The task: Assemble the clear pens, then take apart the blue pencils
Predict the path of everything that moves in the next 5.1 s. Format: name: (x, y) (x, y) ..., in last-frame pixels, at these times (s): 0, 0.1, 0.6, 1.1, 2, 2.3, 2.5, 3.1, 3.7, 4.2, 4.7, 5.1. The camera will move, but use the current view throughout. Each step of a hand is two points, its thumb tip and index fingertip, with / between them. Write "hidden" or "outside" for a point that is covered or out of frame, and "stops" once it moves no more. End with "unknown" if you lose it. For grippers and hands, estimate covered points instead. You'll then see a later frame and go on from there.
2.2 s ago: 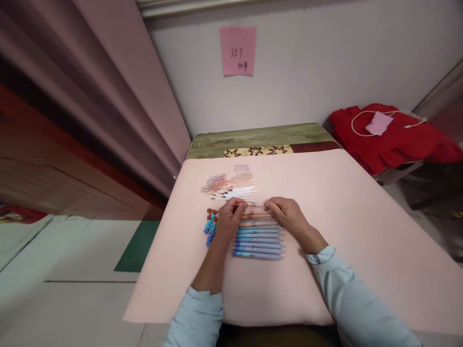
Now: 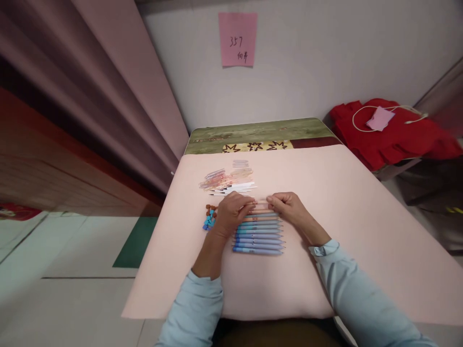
peach pen: (259, 201) (259, 202) (260, 202) (254, 198) (253, 195) (257, 196) (255, 197) (256, 197) (264, 215) (261, 201) stops
left hand: (255, 204)/(258, 203) (255, 204)/(257, 204) (256, 205)/(258, 209) (252, 199)/(252, 196) (249, 192)/(247, 193) (250, 199)/(247, 194) (252, 199)/(253, 200) (250, 198)/(251, 199) (250, 199)/(251, 201) (251, 201)/(251, 201) (252, 207)/(251, 208) (253, 206)/(253, 204)
right hand: (267, 199)/(270, 211) (267, 199)/(270, 210) (268, 199)/(269, 207) (262, 195)/(263, 211) (257, 200)/(256, 200) (262, 199)/(259, 197) (262, 199)/(258, 200) (264, 197)/(262, 197) (263, 197)/(266, 204) (269, 206)/(271, 207) (265, 208)/(266, 206) (268, 201)/(267, 202)

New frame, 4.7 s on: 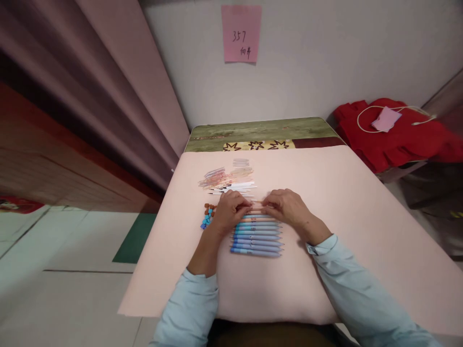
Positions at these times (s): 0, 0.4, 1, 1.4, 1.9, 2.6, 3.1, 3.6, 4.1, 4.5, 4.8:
peach pen: (257, 202) (257, 201) (256, 201) (258, 202) (257, 202) (254, 200) (246, 196) (252, 196) (256, 201) stops
left hand: (251, 207)/(250, 209) (252, 207)/(251, 204) (251, 202)/(252, 205) (253, 204)/(254, 200) (253, 204)/(252, 207) (254, 200)/(254, 192) (249, 195)/(251, 195) (250, 197)/(239, 179) (253, 202)/(253, 205) stops
right hand: (264, 208)/(265, 207) (267, 202)/(266, 203) (262, 202)/(260, 202) (265, 199)/(265, 209) (263, 201)/(261, 203) (262, 198)/(260, 215) (251, 203)/(250, 212) (261, 199)/(261, 205) (263, 201)/(264, 210) (260, 203)/(261, 197) (261, 200)/(262, 201)

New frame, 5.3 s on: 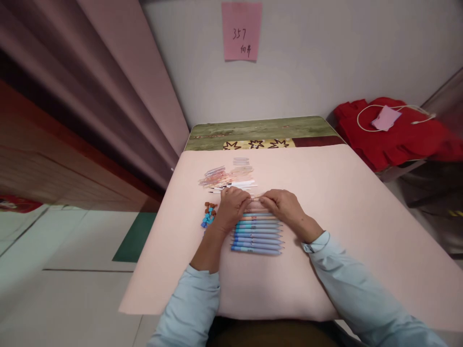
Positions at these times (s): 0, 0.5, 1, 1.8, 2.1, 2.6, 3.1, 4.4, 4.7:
peach pen: (256, 210) (256, 210) (257, 202) (258, 200) (257, 200) (259, 202) (258, 203) (260, 200) (260, 200)
left hand: (251, 199)/(250, 202) (248, 201)/(248, 203) (251, 203)/(250, 202) (254, 202)/(254, 205) (254, 205)/(253, 205) (252, 205)/(252, 207) (254, 208)/(253, 209) (250, 213)/(249, 214) (253, 212)/(253, 208)
right hand: (262, 199)/(262, 204) (266, 200)/(267, 197) (268, 204)/(268, 205) (262, 204)/(260, 197) (265, 201)/(265, 204) (264, 204)/(264, 203) (264, 204)/(268, 211) (268, 212)/(268, 213) (268, 209)/(264, 205)

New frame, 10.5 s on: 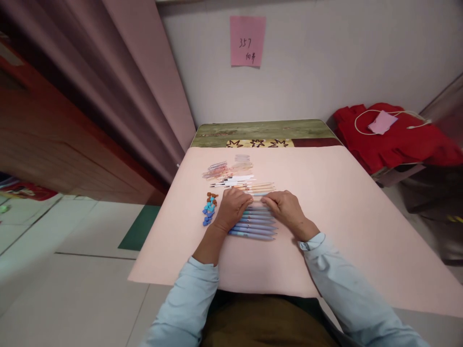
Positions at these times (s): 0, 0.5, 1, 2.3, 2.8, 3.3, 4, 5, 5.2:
light blue pen: (256, 208) (256, 208) (256, 208) (257, 201) (259, 202) (259, 201) (256, 198) stops
light blue pen: (255, 212) (255, 212) (255, 212) (255, 212) (255, 212) (255, 212) (255, 212) (256, 201) (256, 202)
right hand: (264, 198)/(266, 205) (265, 200)/(265, 201) (264, 199)/(266, 196) (262, 203)/(263, 209) (262, 205)/(260, 200) (264, 203)/(265, 197) (266, 201)/(266, 198) (262, 201)/(261, 206) (263, 203)/(263, 210)

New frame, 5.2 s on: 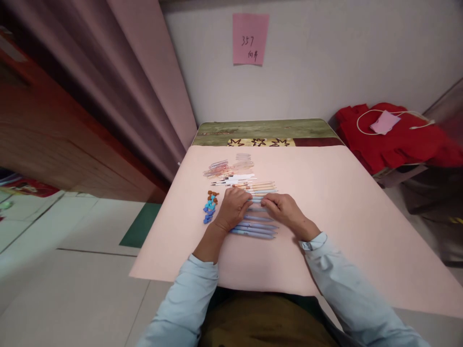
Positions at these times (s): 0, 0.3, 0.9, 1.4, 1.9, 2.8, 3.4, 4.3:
light blue pen: (257, 211) (257, 211) (257, 211) (257, 211) (257, 211) (256, 202) (261, 201) (259, 208)
right hand: (264, 202)/(263, 209) (262, 202)/(262, 201) (265, 199)/(266, 201) (272, 198)/(273, 198) (270, 202)/(270, 202) (263, 206)/(264, 205) (261, 204)/(261, 200) (266, 207)/(268, 211)

